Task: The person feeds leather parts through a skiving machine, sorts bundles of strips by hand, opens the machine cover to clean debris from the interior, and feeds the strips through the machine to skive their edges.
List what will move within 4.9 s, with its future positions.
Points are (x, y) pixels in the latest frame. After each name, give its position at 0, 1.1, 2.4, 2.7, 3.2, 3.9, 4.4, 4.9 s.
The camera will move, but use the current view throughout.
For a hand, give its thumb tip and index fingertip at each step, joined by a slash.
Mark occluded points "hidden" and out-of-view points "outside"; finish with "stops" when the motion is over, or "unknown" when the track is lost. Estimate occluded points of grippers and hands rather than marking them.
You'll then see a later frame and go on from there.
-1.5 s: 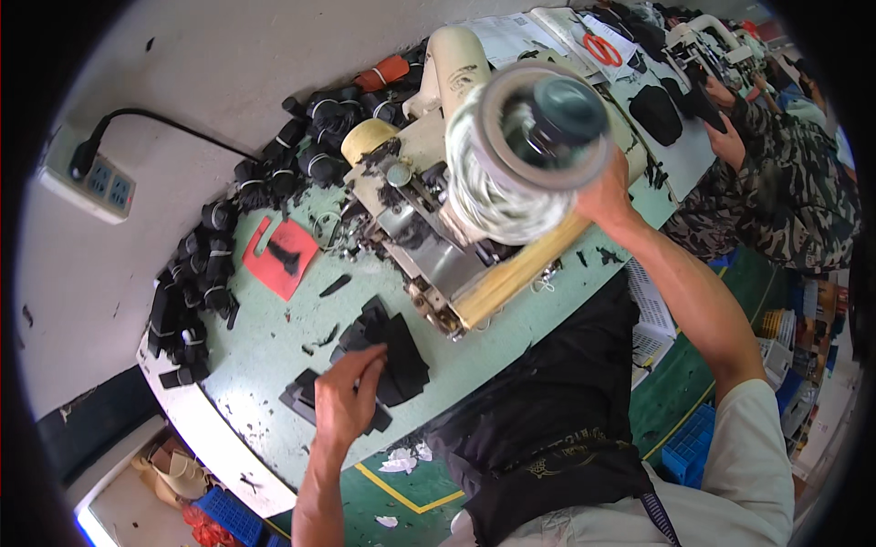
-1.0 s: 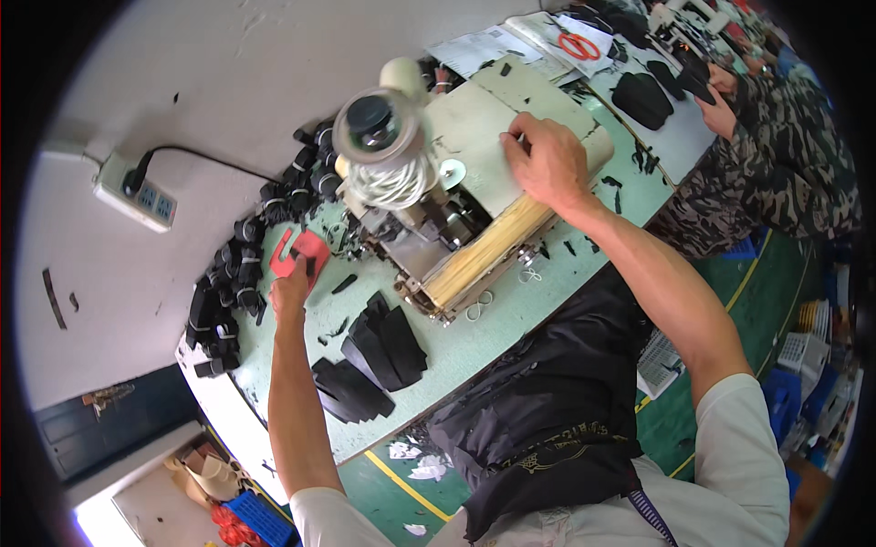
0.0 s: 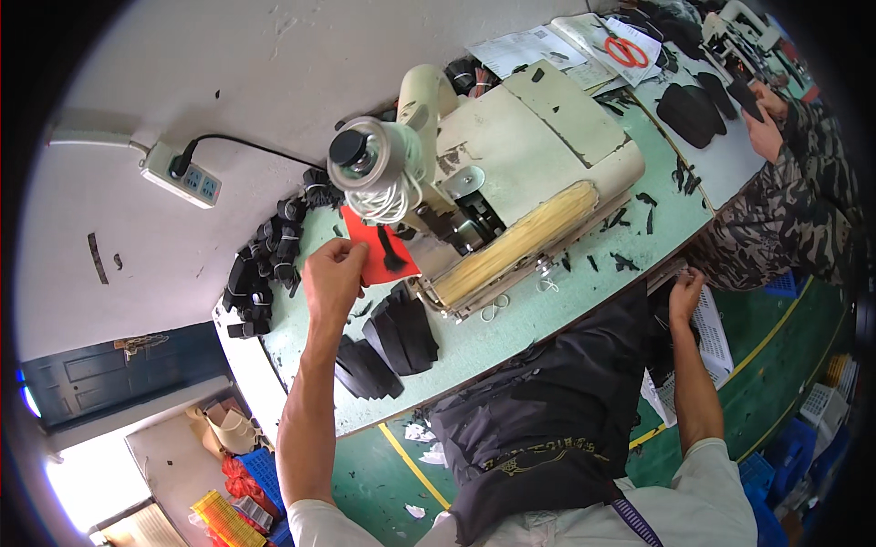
red plastic card: (379, 250) (394, 239) (394, 239) (394, 239) (394, 239) (394, 239) (394, 239) hidden
black leather strip: hidden hidden (422, 317) (424, 327) (428, 314) (431, 327) (440, 302) (455, 261)
left hand: (361, 243)/(362, 251) (372, 337)/(368, 337) (429, 346)/(404, 331) (434, 356)/(411, 336) (426, 339)/(415, 318) (422, 321)/(415, 314) (422, 288)/(424, 284) (439, 248)/(434, 257)
right hand: (685, 267)/(691, 265) (667, 280)/(666, 277) (424, 333)/(432, 310) (423, 347)/(423, 332) (446, 356)/(438, 352) outside (514, 339)/(499, 361) (493, 239)/(485, 206)

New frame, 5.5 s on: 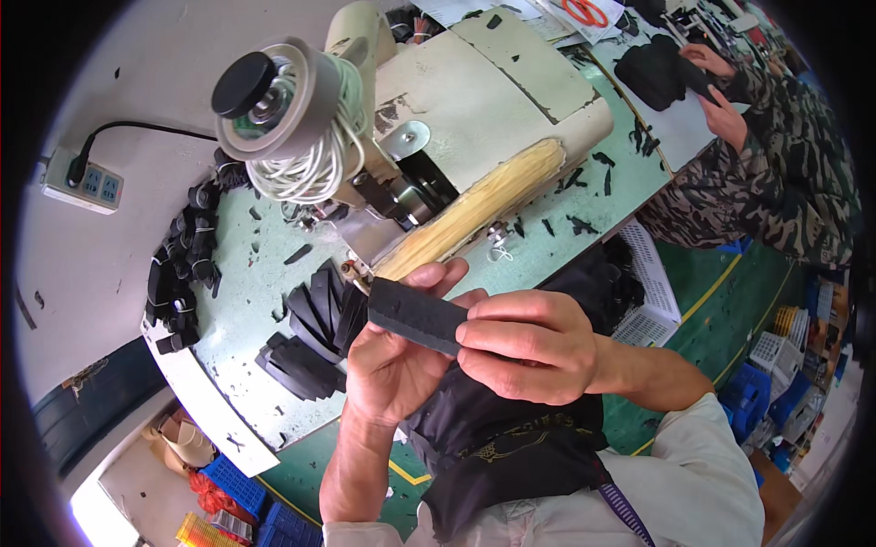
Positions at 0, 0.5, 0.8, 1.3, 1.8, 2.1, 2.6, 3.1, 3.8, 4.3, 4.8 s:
black leather strip: (418, 317) (385, 268) (383, 249) (450, 304) (441, 327) (468, 329) (506, 80) (498, 107) stops
left hand: (402, 326)/(437, 267) (376, 255)/(375, 258) (371, 234)/(368, 240) (440, 321)/(379, 255) (450, 341)/(433, 331) (454, 344)/(439, 329) (384, 303)/(379, 294) (319, 209)/(314, 192) (345, 145)/(322, 148) (350, 140)/(318, 155) (353, 139)/(322, 158)
right hand: (480, 358)/(481, 352) (457, 254)/(448, 239) (448, 224)/(436, 185) (503, 314)/(503, 321) (486, 343)/(491, 341) (477, 331)/(478, 317) (526, 137)/(527, 129) (410, 310)/(388, 277) (404, 296)/(388, 240) stops

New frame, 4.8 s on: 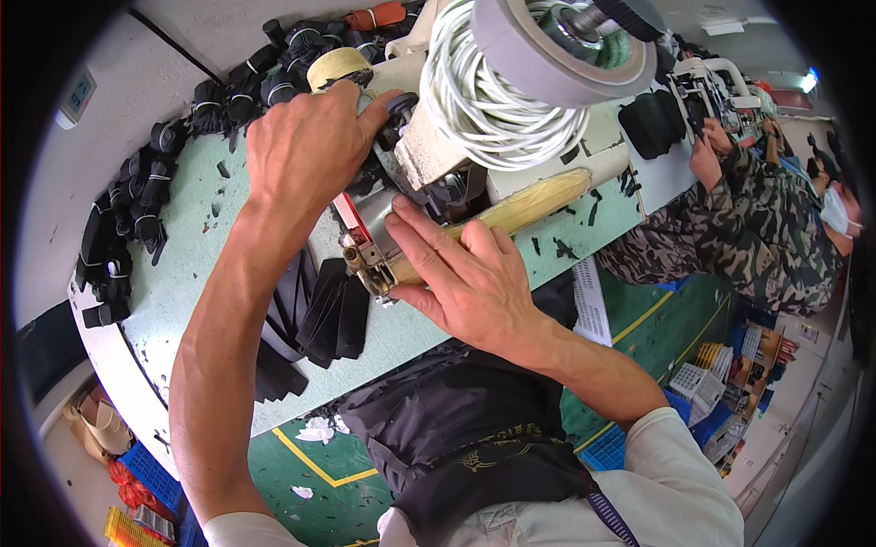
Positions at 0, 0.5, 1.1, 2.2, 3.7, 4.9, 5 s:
stack of black leather strips: (335, 312) (335, 312) (335, 312) hidden (336, 302) (456, 459) (467, 465)
left hand: (387, 106)/(337, 119) (287, 194)/(287, 216) (313, 240)/(325, 234) (313, 223)/(329, 226) (354, 325)/(305, 300) (445, 469)/(434, 430) (443, 476)/(435, 436)
right hand: (405, 291)/(400, 225) (503, 264)/(516, 248) (467, 251)/(478, 254) (467, 248)/(477, 249) (499, 37)/outside (488, 430)/(468, 375) (483, 462)/(452, 427)

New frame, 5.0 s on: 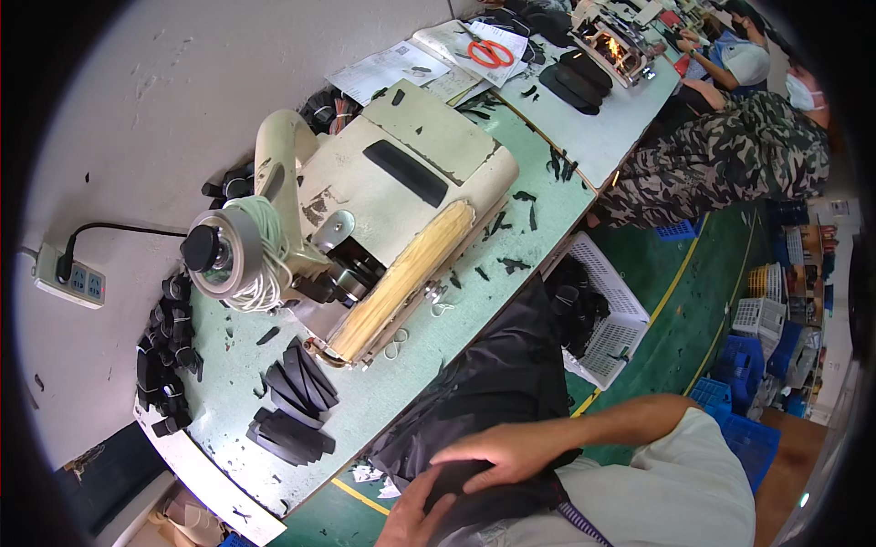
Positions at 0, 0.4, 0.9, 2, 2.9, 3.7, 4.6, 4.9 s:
stack of black leather strips: (454, 485) (467, 496) (364, 360) (334, 363) (332, 353) (328, 363) (328, 377) (332, 357)
black leather strip: hidden hidden hidden (382, 293) hidden (412, 259) (149, 169) (154, 168)
left hand: (449, 498)/(438, 465) (455, 499)/(444, 473) (351, 369)/(349, 353) (318, 341)/(326, 347) (316, 336)/(322, 341) (315, 352)/(319, 352) (314, 333)/(322, 336) (318, 329)/(328, 339)
right hand: (467, 481)/(434, 455) (481, 495)/(451, 478) (365, 350)/(373, 341) (404, 280)/(392, 270) (407, 305)/(397, 305) (424, 282)/(411, 288) (261, 275)/(271, 249) (249, 244)/(258, 226)

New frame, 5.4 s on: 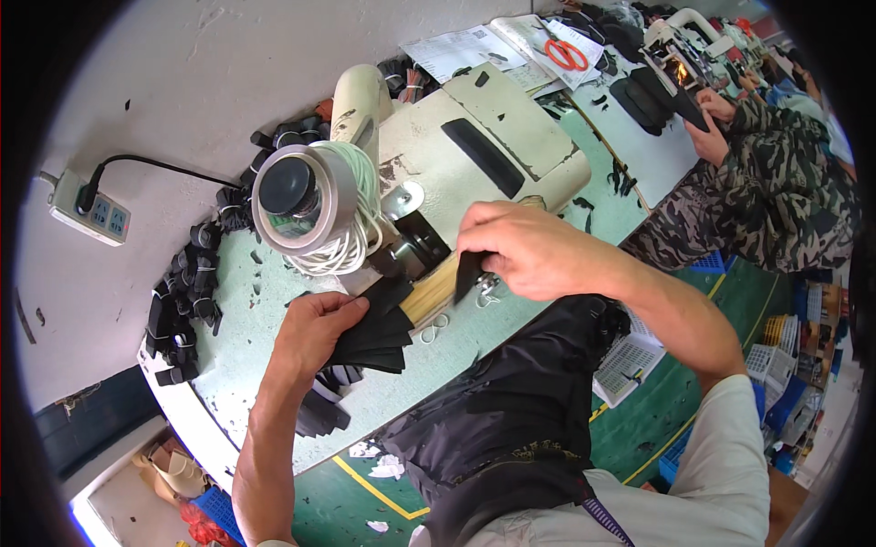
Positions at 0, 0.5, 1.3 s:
black leather strip: (468, 272) (450, 269) (424, 269)
left hand: (365, 298)/(370, 313) (360, 309)/(362, 308) (375, 306)/(377, 295)
right hand: (496, 260)/(467, 250) (483, 259)/(460, 246) (464, 267)/(444, 250)

